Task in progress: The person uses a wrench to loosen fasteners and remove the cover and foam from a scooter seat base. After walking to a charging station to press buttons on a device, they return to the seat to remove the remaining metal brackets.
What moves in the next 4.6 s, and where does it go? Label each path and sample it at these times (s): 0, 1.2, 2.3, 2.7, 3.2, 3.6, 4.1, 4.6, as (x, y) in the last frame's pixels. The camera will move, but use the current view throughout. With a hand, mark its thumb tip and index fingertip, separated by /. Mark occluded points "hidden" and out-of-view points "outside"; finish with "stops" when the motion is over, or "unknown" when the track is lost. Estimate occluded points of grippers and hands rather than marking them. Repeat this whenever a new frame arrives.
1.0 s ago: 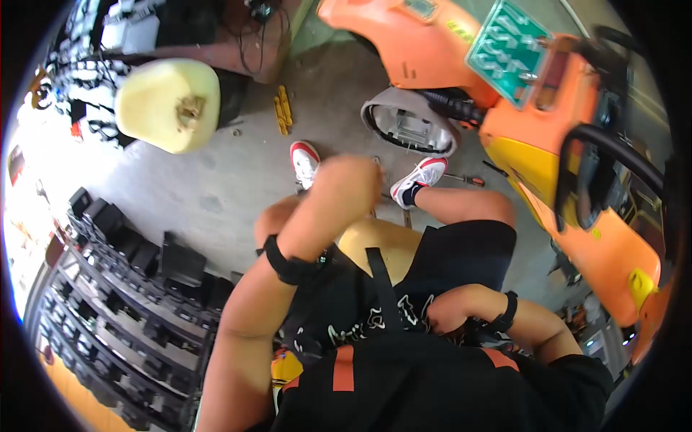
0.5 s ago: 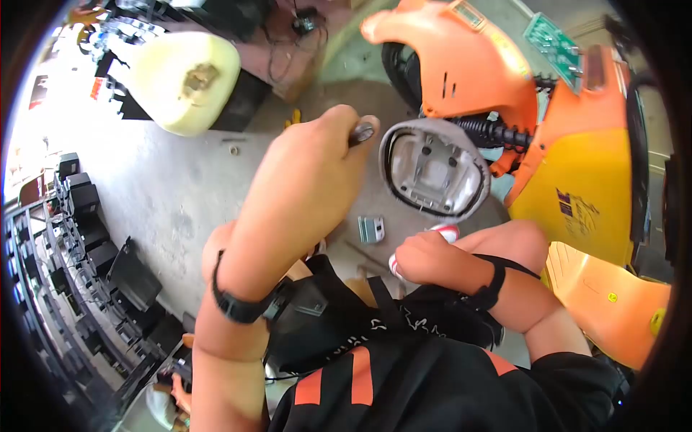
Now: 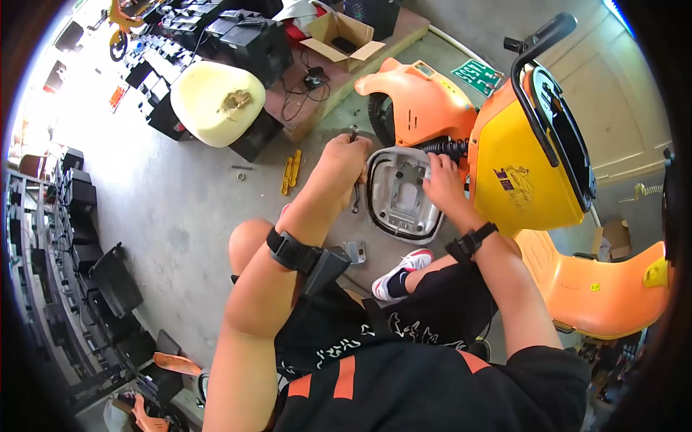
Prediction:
grey scooter seat base: (404, 194) (410, 201) (367, 244) (349, 206) (369, 204) (386, 210) (396, 206) (400, 204)
metal wrench: (354, 140) (345, 93) (382, 164) (334, 218) (357, 229) (375, 221) (393, 214) hidden
left hand: (370, 141)/(373, 146) (357, 103)/(363, 103) (389, 160)/(393, 172) (331, 175)/(341, 190) (362, 194)/(367, 205) (385, 213)/(382, 221) (400, 216)/(398, 218) (412, 228)/(411, 229)
right hand: (428, 180)/(431, 156) (423, 203)/(428, 191) (363, 216)/(372, 198) (338, 218)/(353, 205) (369, 216)/(380, 199) (397, 217)/(413, 209) (410, 196)/(417, 207) (416, 202)/(422, 207)

